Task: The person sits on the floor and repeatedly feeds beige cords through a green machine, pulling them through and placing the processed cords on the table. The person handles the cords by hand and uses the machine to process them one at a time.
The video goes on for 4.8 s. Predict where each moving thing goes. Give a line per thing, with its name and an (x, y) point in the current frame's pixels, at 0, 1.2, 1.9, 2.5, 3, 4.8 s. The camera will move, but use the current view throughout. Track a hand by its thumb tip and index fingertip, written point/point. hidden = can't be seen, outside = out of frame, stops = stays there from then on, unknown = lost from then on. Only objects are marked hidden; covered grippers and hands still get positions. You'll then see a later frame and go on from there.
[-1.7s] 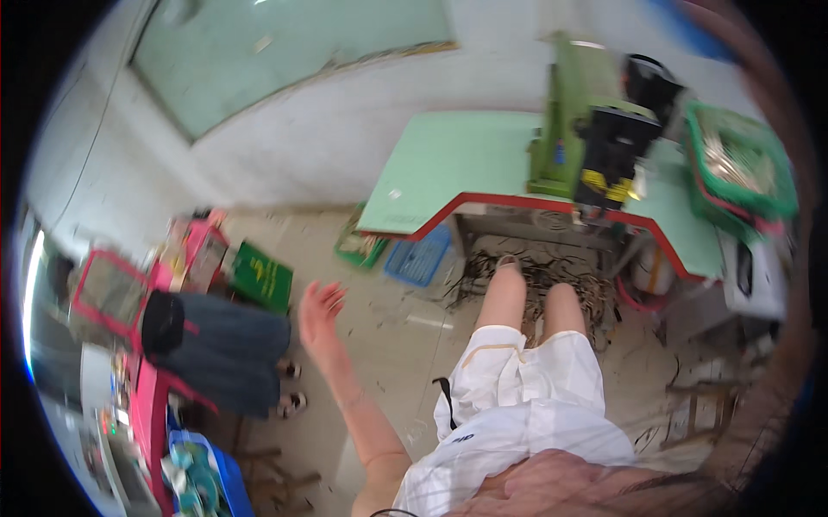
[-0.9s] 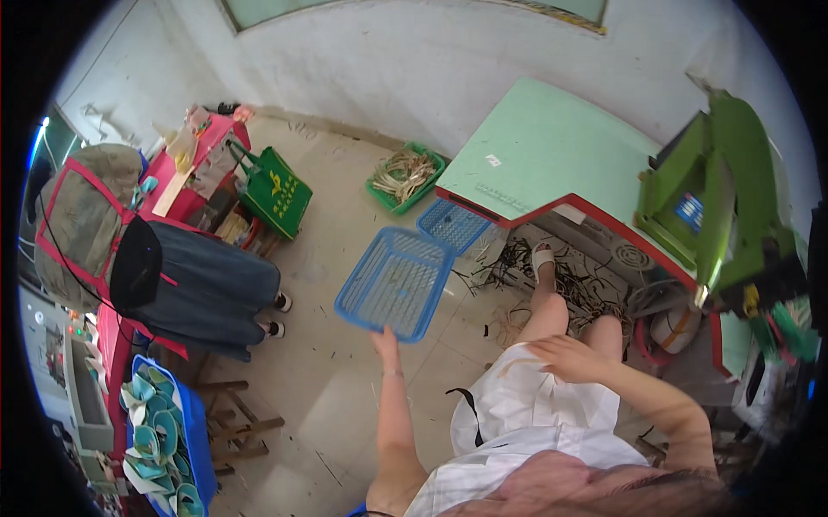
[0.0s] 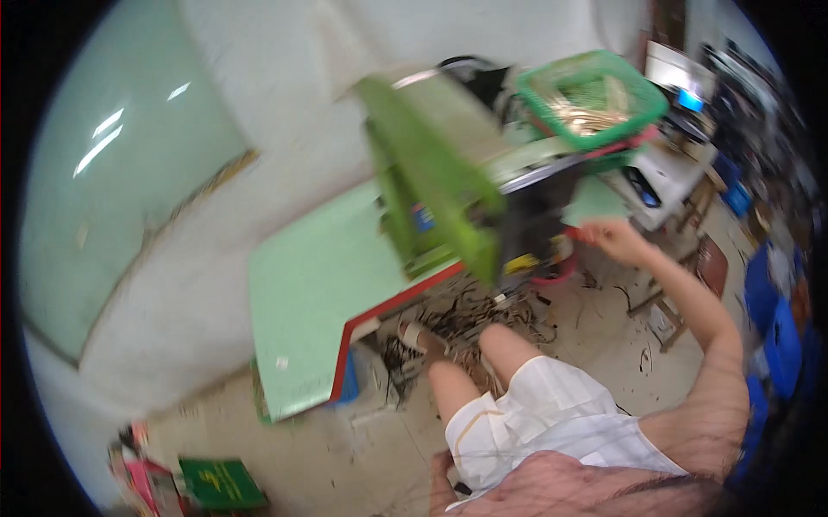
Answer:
bundle of beige-gold straps: (585, 119) (589, 109) (588, 130) (675, 131) (548, 325) (524, 388)
left hand: (444, 440)/(450, 442) (441, 401)/(440, 403) (435, 412)/(433, 413) (477, 382)/(468, 370) (573, 356)/(548, 328) (486, 393)/(447, 372)
right hand: (599, 237)/(586, 232) (598, 102)/(602, 95) (610, 139)/(608, 131) (677, 103)/(662, 93) (549, 332)/(536, 319) (508, 347)/(507, 347)

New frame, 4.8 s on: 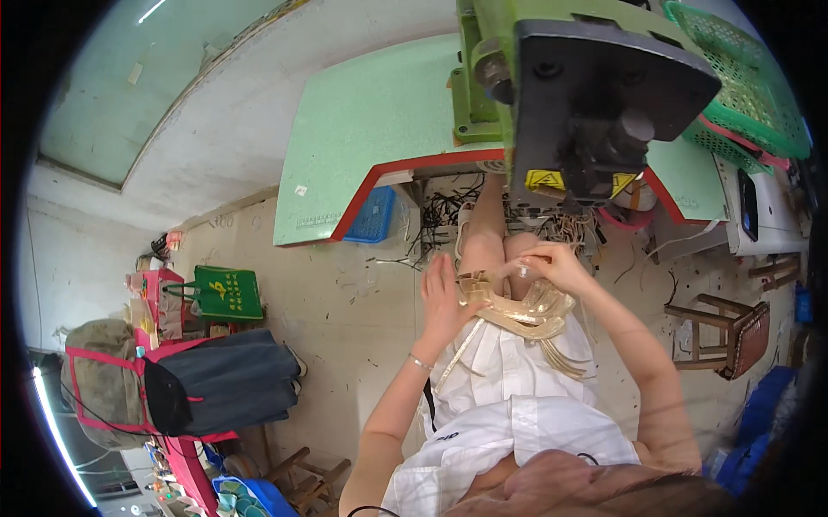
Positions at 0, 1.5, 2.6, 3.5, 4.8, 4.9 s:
bundle of beige-gold straps: (520, 314) (560, 314) stops
beige-gold T-shaped strap: (512, 269) (497, 224) (484, 222) (484, 230) (510, 295) (534, 260)
left hand: (482, 297)/(450, 257) (449, 198)/(459, 217) (428, 183)/(438, 205) (448, 210)/(468, 209) (508, 292)/(522, 293) (519, 262)/(521, 242)
right hand: (527, 261)/(525, 259) (590, 220)/(573, 188) (579, 219)/(577, 196) (573, 218)/(571, 199) (528, 294)/(507, 257) (554, 270)/(533, 243)

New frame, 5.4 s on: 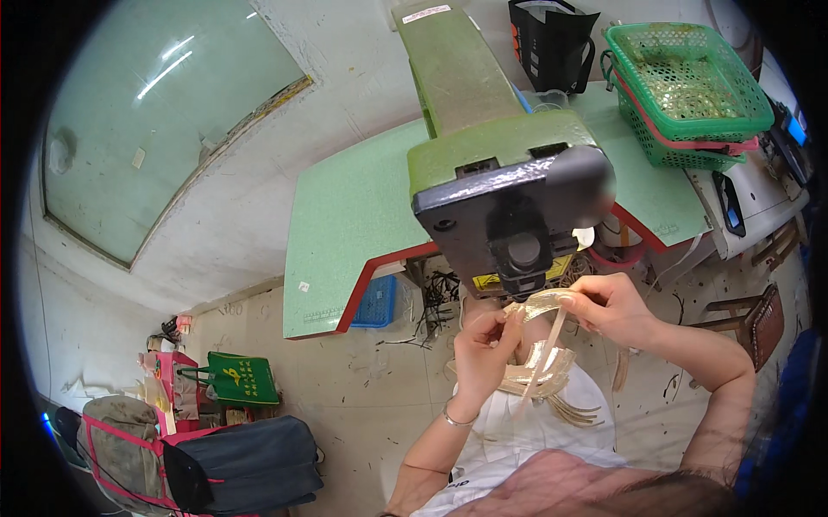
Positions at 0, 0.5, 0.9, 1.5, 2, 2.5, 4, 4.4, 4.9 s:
beige-gold T-shaped strap: (546, 302) (551, 299) (519, 305) (497, 313) (501, 308) (487, 314) (493, 318) (345, 257) (346, 236)
left hand: (520, 319)/(523, 324) (518, 307)/(516, 323) (489, 319)/(495, 328) (496, 313)/(492, 312) (493, 318)/(499, 334) (457, 331)/(472, 347) (470, 343)/(474, 353) (323, 256)/(334, 266) (368, 217)/(357, 207)
right hand: (570, 301)/(563, 309) (580, 303)/(580, 323) (548, 301)/(554, 325) (523, 308)/(517, 277) (576, 273)/(580, 289) (560, 285)/(576, 304) (529, 311)/(530, 326) (529, 331)/(529, 336) (488, 390)/(494, 382)

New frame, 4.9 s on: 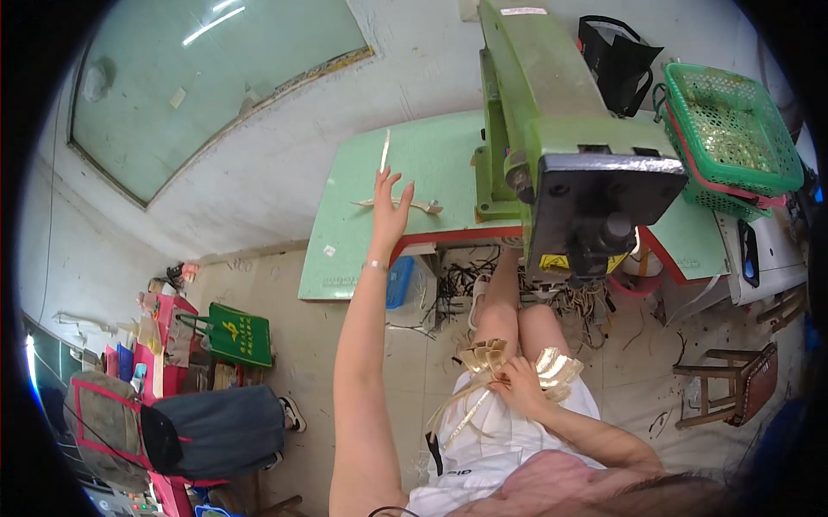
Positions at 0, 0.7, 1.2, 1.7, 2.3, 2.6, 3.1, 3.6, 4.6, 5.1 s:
beige-gold T-shaped strap: hidden (572, 302) (562, 305) (574, 303) (512, 295) (505, 291) (498, 284) (501, 302) (591, 297) (540, 308)
left hand: (414, 190)/(404, 179) (551, 315)/(555, 335) (535, 315)/(554, 329) (543, 312)/(565, 327) (451, 264)/(461, 278) (350, 311)/(362, 296) (562, 309)/(572, 318) (487, 314)/(498, 317) (559, 311)/(567, 322) (521, 325)/(535, 325)
right hand: (494, 385)/(501, 378) (599, 304)/(599, 290) (593, 279)/(591, 269) (605, 290)/(598, 265) (600, 281)/(601, 263) (594, 282)/(586, 264) (576, 300)/(553, 268) (563, 302)/(560, 290) (617, 297)/(622, 326) (579, 305)/(581, 307)

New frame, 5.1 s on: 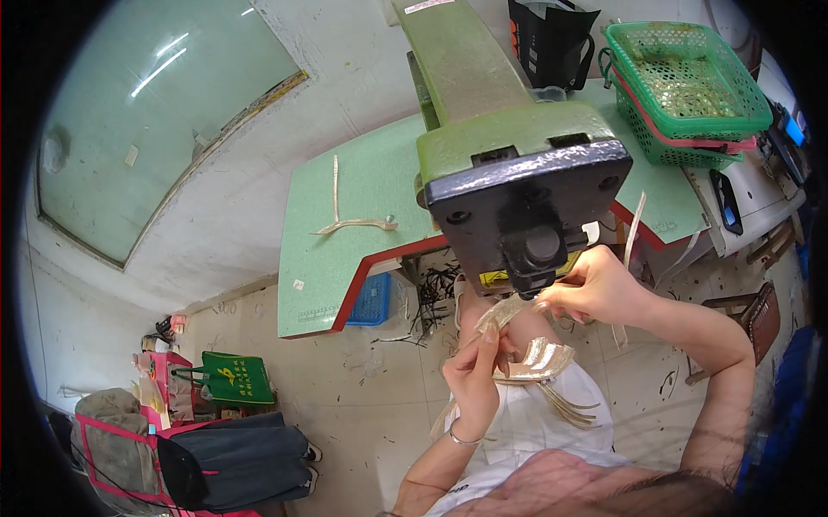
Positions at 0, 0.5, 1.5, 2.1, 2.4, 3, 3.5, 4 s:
beige-gold T-shaped strap: (505, 311) (496, 302) (570, 265) (501, 307) (481, 318) (513, 311) (368, 300) (374, 218)
left hand: (490, 332)/(505, 328) (508, 319)/(480, 286) (505, 309)/(507, 312) (461, 333)/(469, 341) (435, 347)/(443, 352) (490, 314)/(493, 318) (355, 285)/(365, 284) (362, 206)/(350, 200)
right hand: (545, 302)/(548, 303) (524, 299)/(517, 267) (620, 210)/(557, 255) (559, 288)/(555, 300) (534, 307)/(527, 301) (544, 301)/(551, 312) (521, 320)/(520, 331) (499, 379)/(500, 367)

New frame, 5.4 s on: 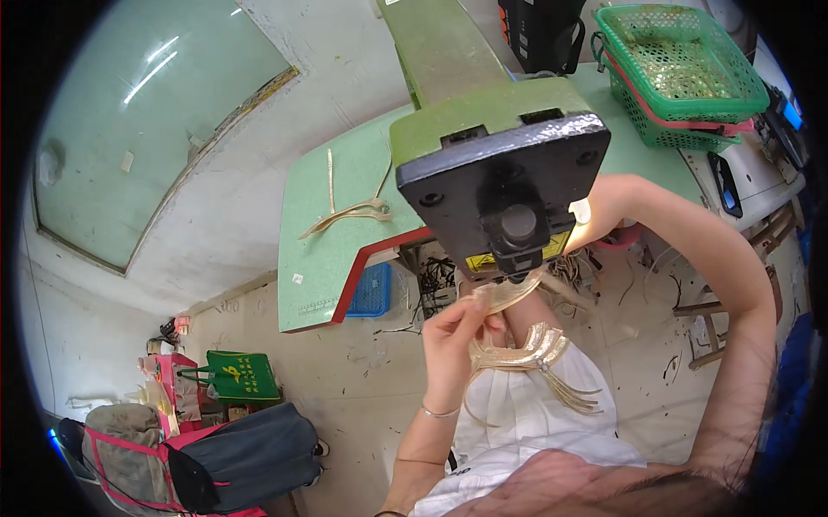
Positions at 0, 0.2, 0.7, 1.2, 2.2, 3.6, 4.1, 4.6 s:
beige-gold T-shaped strap: (508, 293) (475, 295) (479, 289) (495, 293) (474, 286) (556, 273) (546, 272) (489, 297)
left hand: (481, 300)/(496, 310) (431, 289)/(444, 292) (403, 283)/(391, 262) (509, 301)/(513, 292) (529, 307)/(531, 302) (532, 292)/(544, 299) (514, 292)/(529, 294) (477, 320)/(491, 313)
right hand: (547, 261)/(546, 237) (534, 279)/(530, 249) (559, 261)/(558, 233) (576, 208)/(569, 188) (527, 285)/(504, 250) (596, 251)/(594, 289) (572, 273)/(579, 291) (531, 285)/(537, 278)

